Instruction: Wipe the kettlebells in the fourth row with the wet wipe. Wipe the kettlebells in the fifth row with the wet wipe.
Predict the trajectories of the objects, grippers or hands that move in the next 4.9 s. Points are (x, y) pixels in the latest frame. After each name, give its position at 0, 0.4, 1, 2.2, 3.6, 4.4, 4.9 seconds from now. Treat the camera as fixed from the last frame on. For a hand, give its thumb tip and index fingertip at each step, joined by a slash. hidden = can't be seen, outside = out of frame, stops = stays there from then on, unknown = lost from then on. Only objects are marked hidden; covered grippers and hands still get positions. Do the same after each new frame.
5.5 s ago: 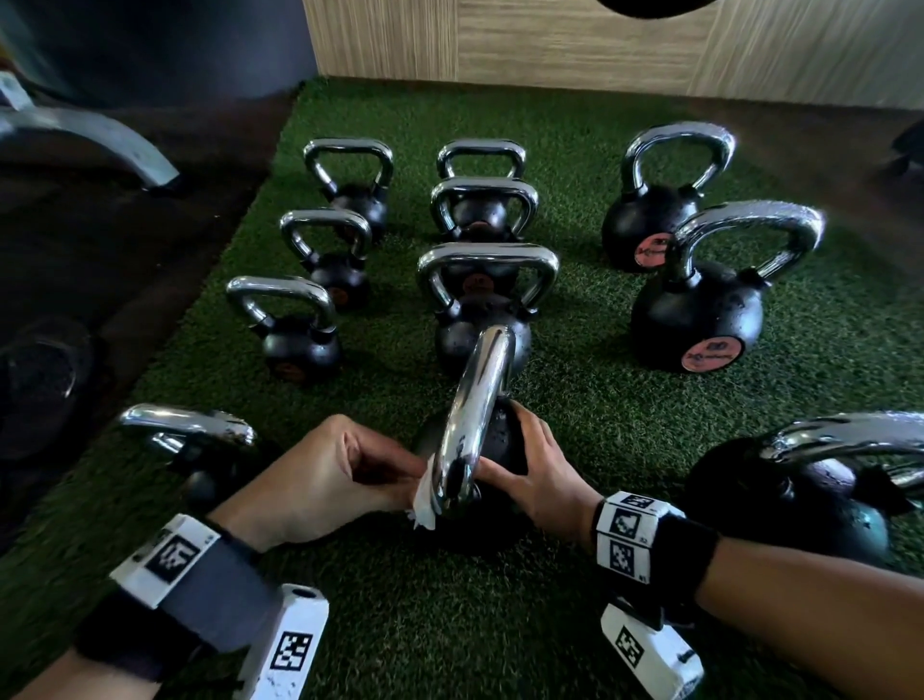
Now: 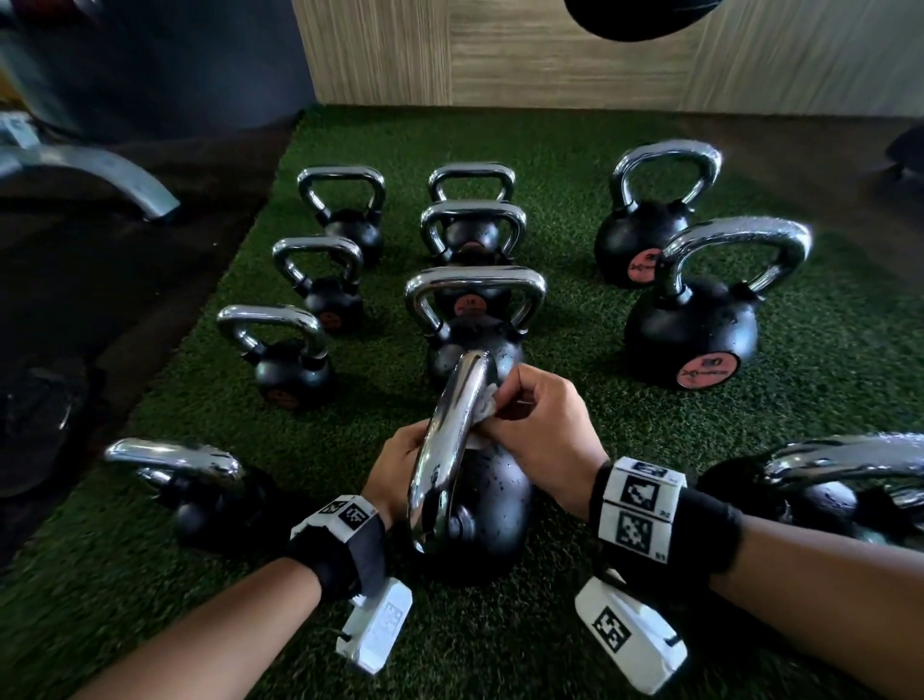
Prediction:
white wet wipe: (487, 406) (489, 398) (488, 422) (548, 457) outside outside outside
black kettlebell with chrome handle: hidden hidden (465, 484) (455, 494) (533, 500) stops
black kettlebell with chrome handle: (808, 498) (808, 498) (808, 498) (808, 498) (808, 498) (803, 527) (812, 528)
right hand: (465, 429)/(494, 412) (482, 398)/(508, 396) (473, 424)/(505, 419) (553, 446)/(546, 440) outside outside outside

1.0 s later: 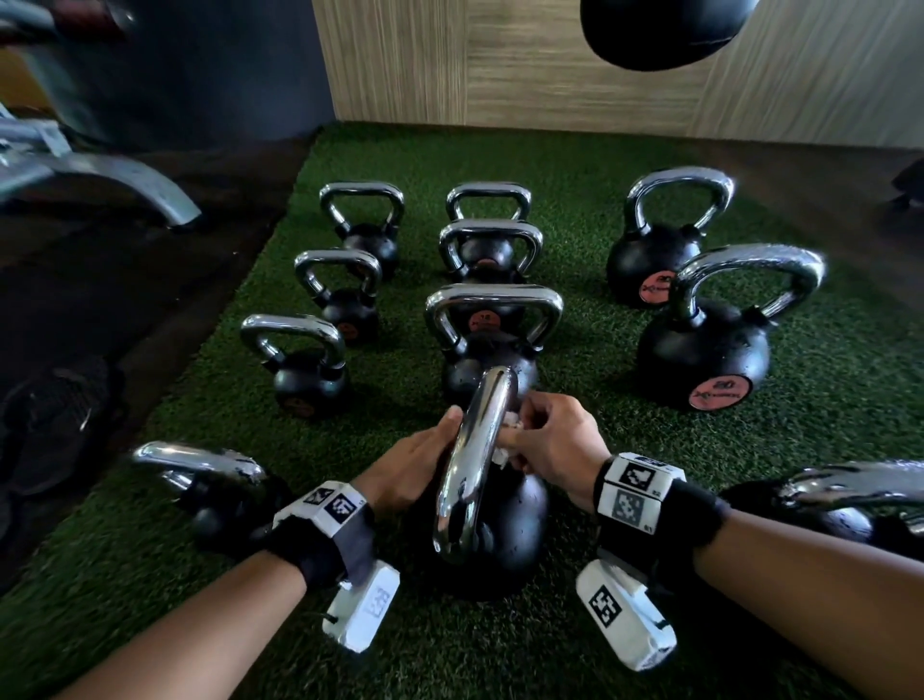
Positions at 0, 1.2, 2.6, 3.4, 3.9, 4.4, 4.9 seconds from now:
white wet wipe: (507, 437) (569, 474) outside outside outside outside outside
black kettlebell with chrome handle: (484, 498) (478, 506) (526, 512) stops
black kettlebell with chrome handle: (823, 512) (823, 512) (823, 512) (811, 552) (822, 553) (846, 555) (843, 556)
left hand: (473, 407)/(469, 434) (425, 470)/(521, 397) (826, 607)/(788, 490) (822, 544)/(749, 501) (818, 545)/(750, 503) (833, 540)/(790, 496) (840, 569)/(747, 569)
right hand: (491, 438)/(524, 434) (574, 463)/(568, 457) outside outside outside outside outside

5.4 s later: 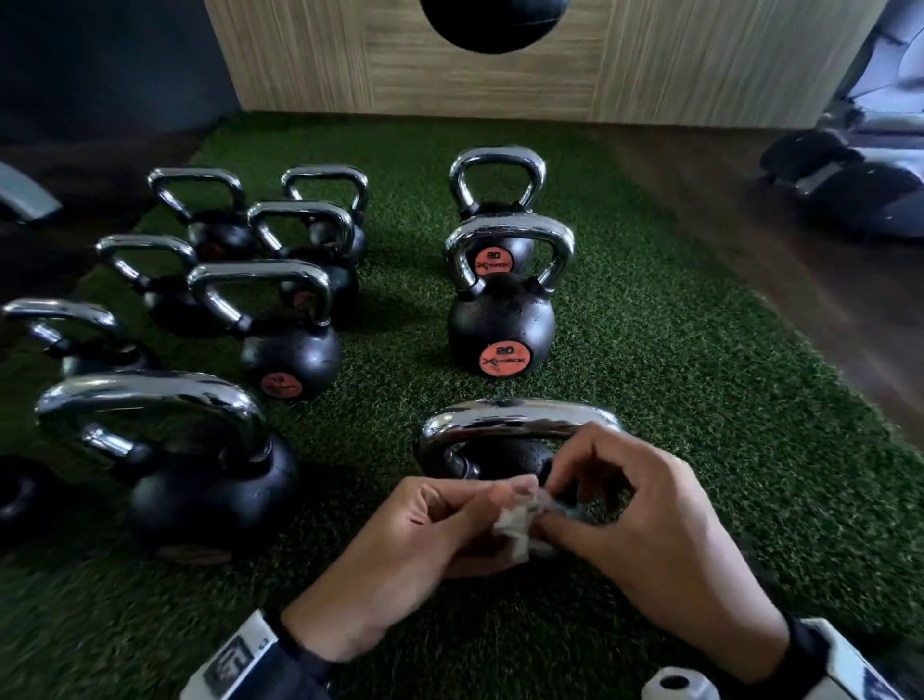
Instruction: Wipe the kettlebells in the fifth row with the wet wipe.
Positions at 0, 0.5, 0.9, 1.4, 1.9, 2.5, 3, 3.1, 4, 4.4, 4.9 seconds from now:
white wet wipe: (523, 522) (518, 381) (472, 408) (421, 428) (426, 472) (489, 392) (487, 377) (487, 378) (516, 426) (529, 516) (518, 534)
black kettlebell with chrome handle: (508, 469) (525, 489) (514, 491) (512, 489) (514, 492) (515, 479) (512, 476) (511, 475) (514, 481) (512, 473) (510, 470)
left hand: (509, 500)/(538, 490) (515, 393)/(521, 362) (462, 419)/(471, 386) (406, 442)/(417, 409) (445, 481)/(429, 452) (490, 404)/(504, 403) (486, 388)/(480, 369) (485, 386)/(482, 364) (514, 424)/(509, 407) (527, 525)/(525, 489) (521, 538)/(529, 504)
right hand: (526, 538)/(557, 500) (555, 485)/(568, 438) (542, 478)/(548, 459) (546, 479)/(547, 455) (549, 502)/(562, 469) (545, 480)/(536, 460) (523, 478)/(515, 423) (524, 479)/(518, 423) (525, 479)/(515, 425) (525, 480)/(517, 428) (517, 482)/(520, 432)

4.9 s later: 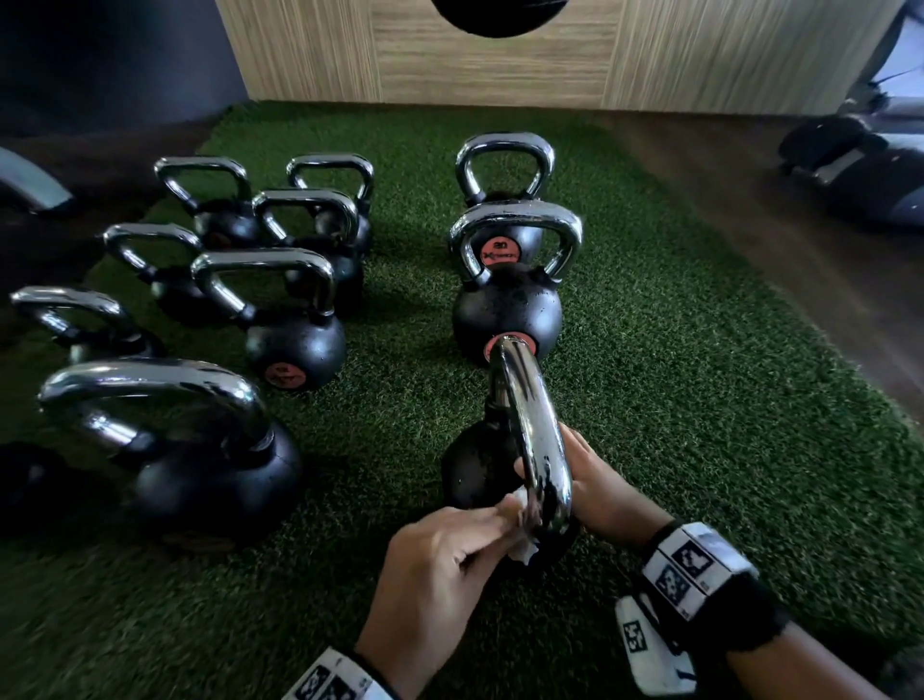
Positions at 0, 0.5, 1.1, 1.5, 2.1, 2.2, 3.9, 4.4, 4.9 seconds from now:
white wet wipe: (520, 527) (494, 442) (553, 418) (600, 415) (543, 397) (542, 397) (512, 504) (521, 509) (507, 491)
left hand: (522, 531)/(531, 496) (492, 468)/(493, 435) (481, 456)/(480, 397) (571, 536)/(505, 426) (526, 524)/(521, 419) (526, 521)/(517, 413) (534, 523)/(511, 412) unknown
right hand: (520, 474)/(524, 424) (509, 468)/(504, 408) (568, 439)/(566, 409) (606, 416)/(612, 395) (546, 398)/(554, 382) (540, 401)/(549, 385) (513, 529)/(528, 515) (521, 501)/(508, 496) (518, 485)/(500, 487)

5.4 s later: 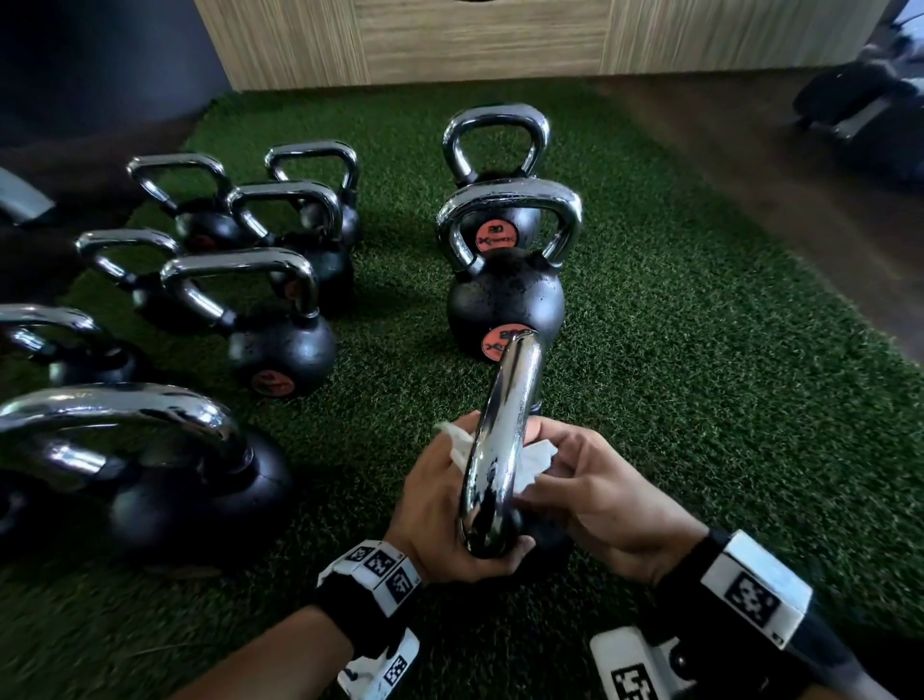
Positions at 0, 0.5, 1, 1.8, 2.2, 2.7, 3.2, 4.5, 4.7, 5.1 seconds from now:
white wet wipe: (523, 459) (540, 429) (547, 369) (545, 400) (595, 394) (641, 422) (655, 211) (529, 177) (526, 183) (522, 188)
black kettlebell with chrome handle: (505, 469) (510, 470) (515, 471) (514, 477) (519, 478) (531, 483) (547, 432) hidden hidden hidden
left hand: (526, 547)/(498, 445) (535, 527)/(505, 414) (533, 543)/(500, 415) (529, 518)/(502, 373) (487, 501)/(513, 367) (475, 478)/(528, 364) (411, 261)/(434, 238) (494, 263)/(495, 248) stops
right hand: (505, 499)/(493, 457) (513, 442)/(552, 385) (532, 371)/(571, 356) (529, 369)/(498, 330) (584, 394)/(553, 346) (627, 432)/(600, 383) (640, 218)/(633, 194) (530, 163)/(516, 157) (533, 164)/(515, 163) (509, 176)/(505, 175)

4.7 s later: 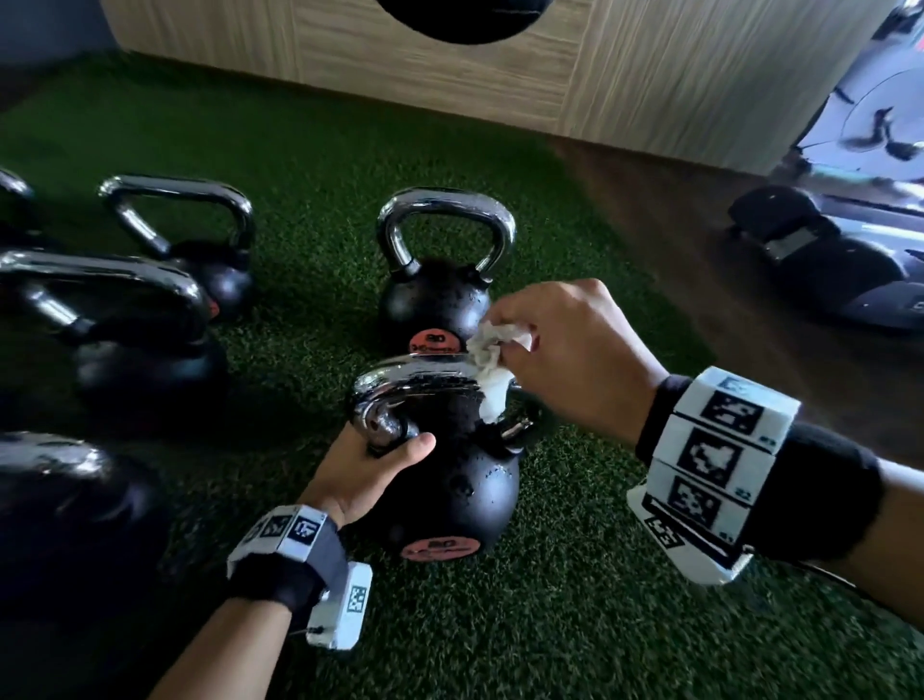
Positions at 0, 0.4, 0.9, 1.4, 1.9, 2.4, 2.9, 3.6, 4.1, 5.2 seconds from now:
white wet wipe: (492, 365) (487, 381) (552, 400) (560, 428) (516, 509) (517, 471) (485, 338) (409, 350) (372, 431) (457, 335)
left hand: (430, 439)/(432, 399) (428, 444)/(426, 398) (430, 441)/(421, 399) (431, 440)/(422, 398) (416, 467)/(361, 486) (505, 435)/(532, 408) (471, 358)/(477, 308) (388, 366)/(395, 342) (349, 428)/(390, 427) (441, 390)/(441, 397)
right hand: (507, 338)/(479, 330) (470, 365)/(463, 350) (555, 394)/(552, 377) (564, 430)/(570, 398) (514, 511)/(504, 509) (523, 490)/(537, 439) (531, 443)/(562, 399) (486, 453)/(498, 422) (484, 455)/(502, 413) (456, 456)/(474, 396)

